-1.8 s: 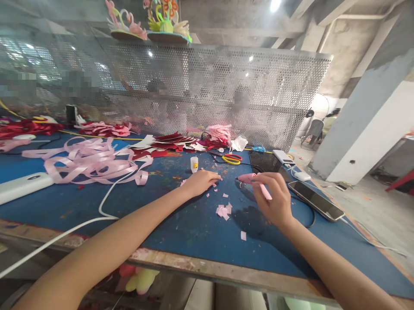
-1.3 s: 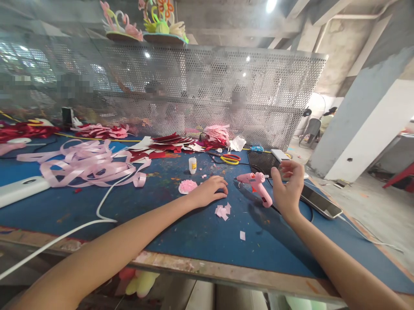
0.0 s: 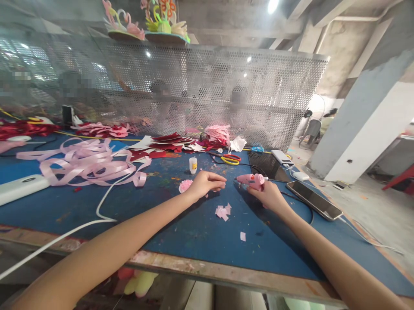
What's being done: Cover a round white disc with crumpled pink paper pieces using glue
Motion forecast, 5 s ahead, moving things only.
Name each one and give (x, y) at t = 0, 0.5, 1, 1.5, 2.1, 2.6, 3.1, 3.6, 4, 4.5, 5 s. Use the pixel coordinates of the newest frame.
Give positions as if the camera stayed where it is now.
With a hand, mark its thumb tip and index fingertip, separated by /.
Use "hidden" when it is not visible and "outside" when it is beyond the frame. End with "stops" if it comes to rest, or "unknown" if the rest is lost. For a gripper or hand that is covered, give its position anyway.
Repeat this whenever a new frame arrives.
pink hot glue gun: (254, 180) (254, 180) (251, 184) (248, 185) (247, 186) (248, 184) (251, 182) stops
small pink paper piece: (224, 183) (224, 182) (220, 176) (222, 178) (223, 178) (223, 178) (229, 185) (234, 194) stops
left hand: (226, 183)/(226, 182) (226, 180)/(222, 175) (222, 176)/(212, 167) (223, 178)/(212, 168) (223, 178)/(213, 168) (224, 178)/(213, 167) (230, 184)/(218, 173) (234, 194)/(224, 179) (234, 191)/(226, 181) (235, 194)/(227, 184) (235, 196)/(228, 185)
right hand: (249, 189)/(258, 193) (249, 188)/(255, 193) (244, 189)/(254, 194) (242, 190)/(253, 195) (243, 191)/(251, 195) (243, 189)/(249, 192) (258, 179)/(263, 172) (236, 196)/(235, 198) stops

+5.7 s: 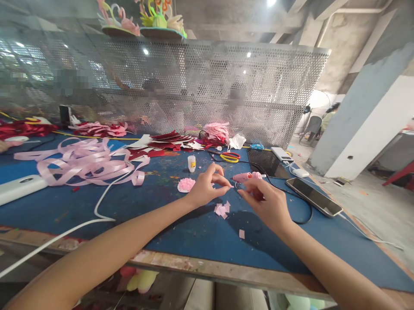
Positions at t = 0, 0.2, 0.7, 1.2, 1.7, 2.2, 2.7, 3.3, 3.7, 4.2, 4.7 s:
small pink paper piece: (232, 187) (234, 189) (234, 193) (234, 196) (235, 195) (236, 195) (237, 194) hidden hidden hidden hidden
left hand: (230, 187)/(221, 178) (231, 190)/(222, 180) (230, 194)/(224, 183) (230, 197)/(230, 190) (230, 202)/(231, 198) (233, 196)/(238, 188) (237, 192)/(238, 193) (214, 176)/(221, 177) (219, 184)/(219, 171) (221, 173)/(224, 170) (221, 171)/(223, 173)
right hand: (244, 191)/(247, 195) (239, 193)/(240, 188) (239, 197)/(242, 189) (241, 199)/(240, 193) (240, 201)/(238, 203) (241, 194)/(238, 200) (241, 192)/(245, 196) (309, 202)/(319, 186) (262, 203)/(259, 198) unknown

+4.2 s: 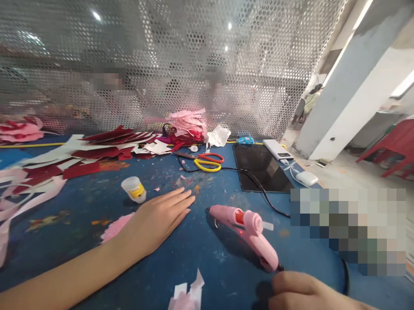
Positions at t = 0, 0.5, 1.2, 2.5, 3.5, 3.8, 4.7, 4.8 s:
left hand: (189, 213)/(197, 200) (187, 214)/(193, 212) (189, 227)/(199, 220) (186, 221)/(192, 219) (202, 247)/(200, 243) (206, 254)/(185, 238) (209, 287)/(225, 256) (196, 289)/(229, 249)

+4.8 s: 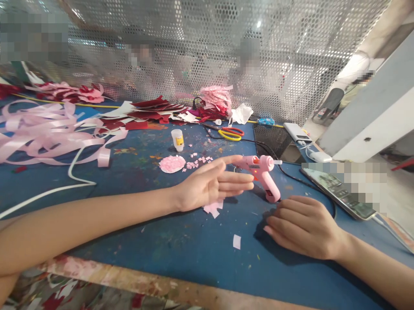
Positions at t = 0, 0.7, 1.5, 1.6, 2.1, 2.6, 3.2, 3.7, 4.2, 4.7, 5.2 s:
left hand: (227, 166)/(245, 161) (243, 202)/(281, 211) (276, 300)/(295, 252) (276, 290)/(293, 255) (271, 281)/(274, 265) (274, 282)/(265, 270) (285, 292)/(268, 270) (286, 290)/(266, 267) (280, 279)/(265, 259) outside/(269, 295) (253, 293)/(268, 281)
right hand: (268, 227)/(270, 226) (261, 248)/(273, 258) (254, 263)/(287, 246) (255, 261)/(286, 248) (256, 254)/(278, 253) (271, 264)/(267, 257) (287, 266)/(281, 274) (280, 261)/(276, 273) (272, 253)/(276, 251) (269, 289)/(276, 283) (289, 276)/(261, 256)

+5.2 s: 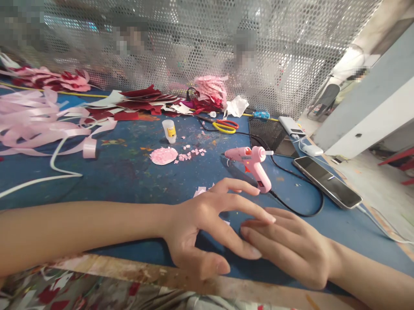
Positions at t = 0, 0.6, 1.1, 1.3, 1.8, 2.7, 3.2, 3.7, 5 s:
left hand: (234, 277)/(250, 265) (230, 267)/(249, 246) (234, 295)/(278, 223) (238, 300)/(274, 221) (235, 290)/(268, 214) (232, 282)/(277, 245) (231, 277)/(275, 244) (230, 274)/(275, 239) (229, 275)/(272, 228)
right hand: (270, 260)/(245, 243) (273, 242)/(249, 228) (269, 213)/(262, 212) (268, 211)/(264, 213) (267, 209)/(263, 210) (265, 202)/(269, 210) (265, 202)/(263, 205) (269, 198)/(256, 188) (265, 199)/(259, 196)

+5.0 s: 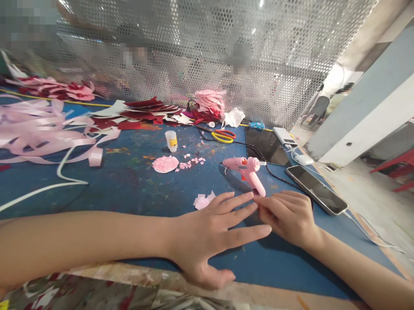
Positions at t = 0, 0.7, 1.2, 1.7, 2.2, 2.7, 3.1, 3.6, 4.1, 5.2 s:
pink hot glue gun: (247, 168) (247, 168) (247, 168) (241, 168) (275, 173) (253, 191) (246, 198) (241, 203) (239, 203) (244, 189)
small pink paper piece: hidden hidden hidden hidden (211, 186) (206, 174) stops
left hand: (228, 277)/(266, 232) (232, 270)/(268, 242) (237, 291)/(238, 286) (213, 194)/(215, 192) (212, 183)/(211, 188) (208, 174)/(199, 164) (207, 173)/(197, 159) stops
right hand: (260, 205)/(254, 202) (262, 199)/(259, 197) (267, 178)/(268, 177) (237, 177)/(242, 179) (261, 178)/(263, 175) (247, 197)/(247, 189) (244, 202)/(243, 197) (245, 203)/(242, 202) (243, 203)/(242, 204) (243, 195)/(248, 194)

